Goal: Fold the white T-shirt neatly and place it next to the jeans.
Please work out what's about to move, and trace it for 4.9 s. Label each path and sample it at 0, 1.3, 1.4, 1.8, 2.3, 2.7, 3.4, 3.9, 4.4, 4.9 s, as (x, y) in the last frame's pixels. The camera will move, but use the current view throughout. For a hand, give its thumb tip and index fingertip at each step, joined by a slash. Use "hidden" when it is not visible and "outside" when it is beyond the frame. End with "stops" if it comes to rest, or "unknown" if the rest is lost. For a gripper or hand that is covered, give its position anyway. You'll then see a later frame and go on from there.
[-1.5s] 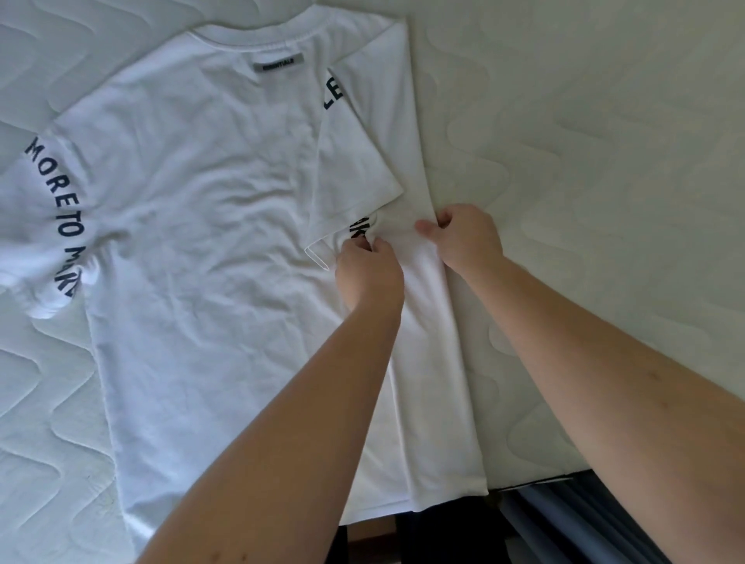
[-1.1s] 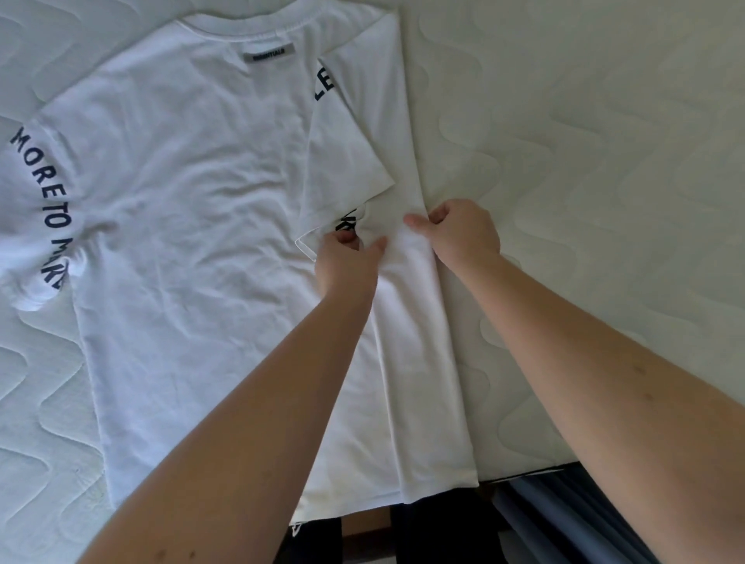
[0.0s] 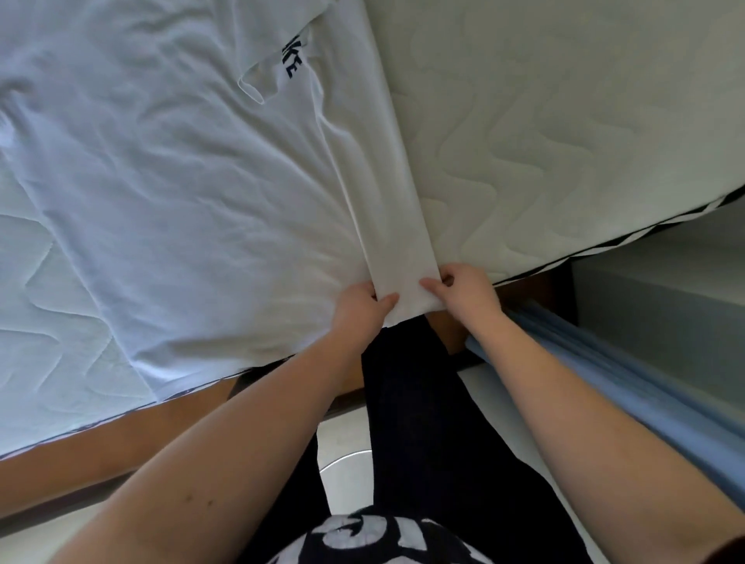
white T-shirt with black lettering: (227, 140) (199, 123) (199, 123) (202, 103) (197, 87) (213, 90) (227, 94) (231, 91) (246, 85) (244, 91)
left hand: (394, 293)/(389, 295) outside outside outside outside outside outside outside outside (5, 0)/outside
right hand: (420, 279)/(432, 285) (50, 34)/(44, 7) (35, 10)/outside outside outside outside outside outside outside (145, 74)/outside

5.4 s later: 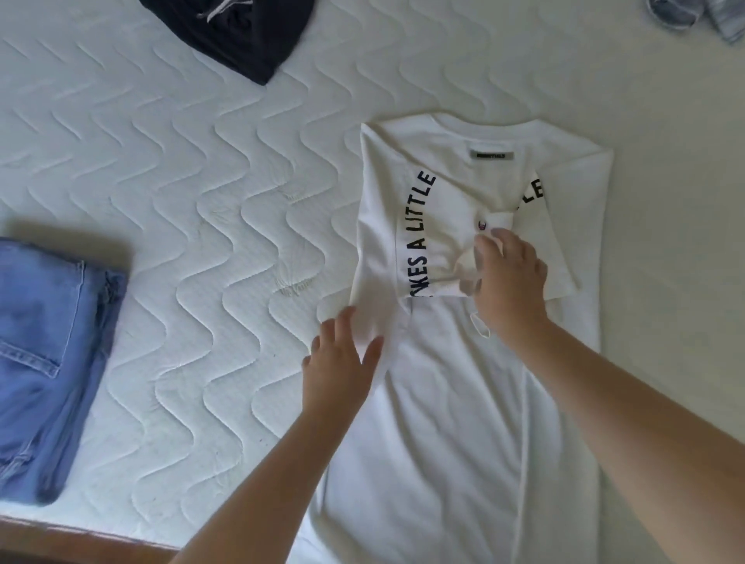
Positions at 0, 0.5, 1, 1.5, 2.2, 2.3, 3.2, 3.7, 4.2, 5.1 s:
left hand: (381, 339)/(352, 311) (317, 402)/(333, 399) (329, 425)/(326, 433) (316, 483)/(329, 496) (335, 525)/(327, 528) (327, 527)/(325, 531) outside/(308, 561) outside/(296, 530) outside/(309, 558) (299, 560)/(306, 516)
right hand: (484, 281)/(475, 249) (351, 371)/(367, 383) (342, 466)/(337, 445) (353, 463)/(349, 452) (365, 551)/(365, 536) (368, 556)/(366, 544) outside (367, 443)/(374, 453) (369, 519)/(389, 524) (399, 464)/(413, 458)

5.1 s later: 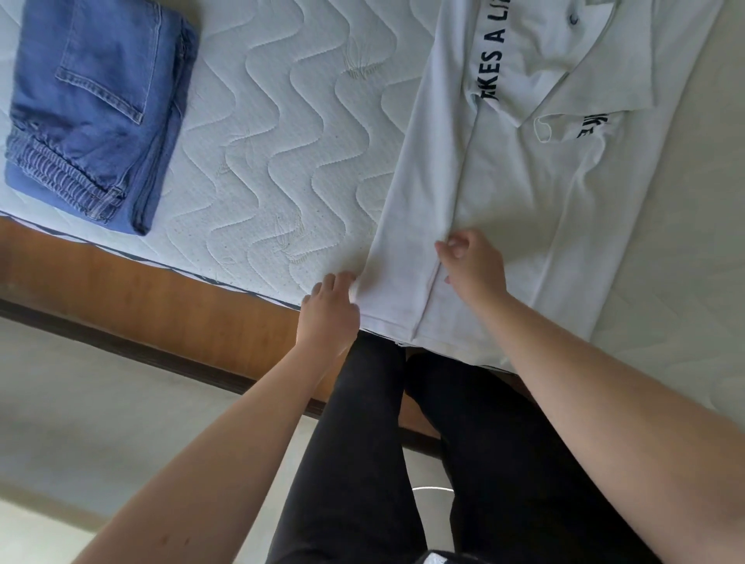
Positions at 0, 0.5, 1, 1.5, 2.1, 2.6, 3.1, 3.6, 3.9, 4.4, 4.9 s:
white T-shirt with black lettering: (536, 140) (537, 143) (538, 137) (549, 124) (546, 118) (534, 124) (538, 116) (539, 112) (545, 111) (542, 128) (538, 123)
left hand: (343, 303)/(351, 278) (398, 179)/(395, 184) (425, 93)/(419, 93) outside outside outside outside outside outside (437, 80)/(423, 90) (410, 150)/(405, 174)
right hand: (439, 242)/(450, 244) (458, 148)/(463, 145) (484, 92)/(490, 103) (507, 64)/(506, 88) outside outside outside/(545, 3) outside outside (481, 113)/(491, 138) (451, 160)/(451, 186)

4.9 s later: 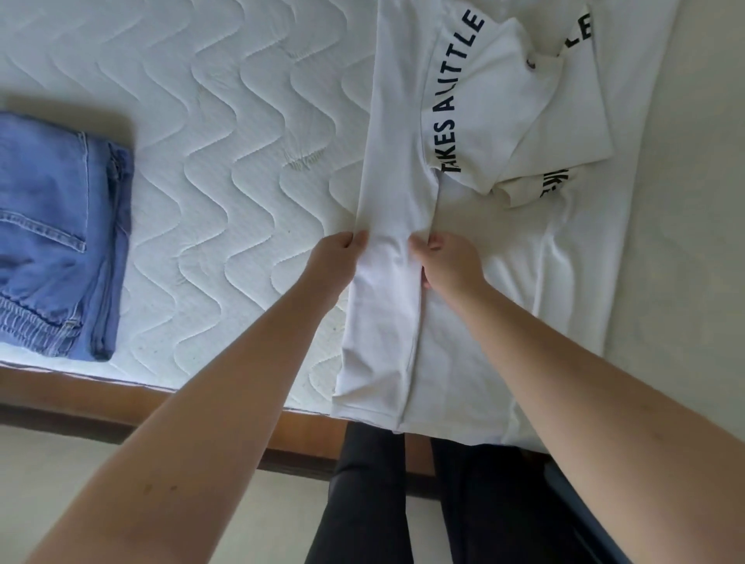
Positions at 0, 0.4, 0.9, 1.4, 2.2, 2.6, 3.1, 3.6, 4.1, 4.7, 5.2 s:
white T-shirt with black lettering: (495, 192) (495, 191) (492, 197) (491, 190) (499, 193) (496, 183) (498, 184) (494, 195) (491, 201) (488, 208) (489, 207)
left hand: (366, 235)/(367, 255) (363, 325)/(366, 339) (364, 403)/(356, 406) (371, 278)/(366, 253) (452, 103)/(441, 40) (446, 85)/(440, 37) (399, 35)/(424, 28) (414, 66)/(402, 72) (420, 119)/(400, 51) (458, 161)/(453, 111) (431, 193)/(418, 172)
right hand: (410, 240)/(416, 265) (403, 328)/(410, 351) (403, 411)/(400, 423) (443, 228)/(440, 236) (497, 63)/(524, 54) (509, 74)/(524, 66) (435, 67)/(430, 34) (442, 166)/(457, 138) (463, 151)/(475, 132) (484, 180)/(493, 200) (471, 188)/(480, 171)

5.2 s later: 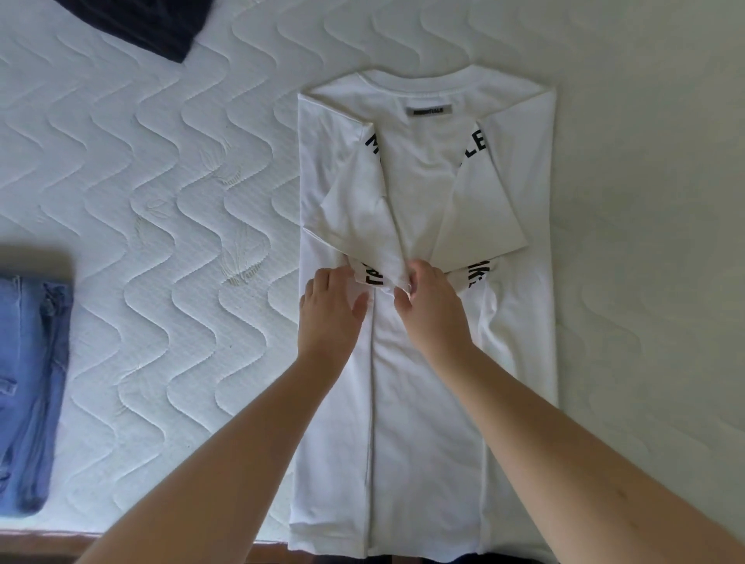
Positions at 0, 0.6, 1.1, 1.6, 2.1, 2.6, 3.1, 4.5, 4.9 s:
left hand: (365, 295)/(351, 275) (352, 291)/(347, 267) (457, 301)/(455, 275) (471, 265)/(466, 264) (486, 276)/(474, 275) (463, 241)/(451, 206) (387, 170)/(362, 136) (394, 280)/(367, 242) (405, 441)/(381, 397)
right hand: (401, 287)/(408, 268) (424, 294)/(425, 301) (505, 285)/(503, 279) (487, 287)/(494, 289) (521, 289)/(504, 288) (480, 202)/(505, 167) (453, 171)/(475, 135) (438, 288)/(462, 249) (432, 428)/(452, 385)

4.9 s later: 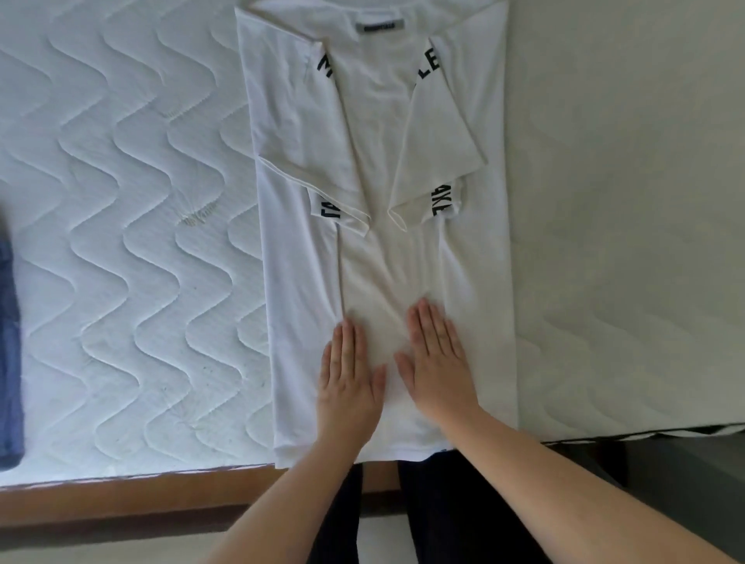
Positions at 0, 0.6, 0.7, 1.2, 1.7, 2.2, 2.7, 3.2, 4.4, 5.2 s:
white T-shirt with black lettering: (387, 221) (393, 221) (394, 218) (390, 220) (389, 233) (391, 258) (398, 280) (419, 432) (381, 343) (389, 275)
left hand: (378, 363)/(353, 327) (284, 331)/(264, 322) (280, 328)/(272, 329) (299, 397)/(292, 402) (305, 452)/(295, 452) (304, 488)/(303, 487) (285, 510)/(285, 506) outside (184, 471)/(252, 424) (272, 168)/(286, 167)
right hand: (403, 350)/(420, 311) (333, 270)/(349, 265) (332, 265)/(342, 268) (335, 322)/(351, 328) (455, 415)/(490, 386) (526, 450)/(542, 433) (556, 474)/(563, 456) outside (628, 460)/(573, 436) (471, 144)/(457, 143)

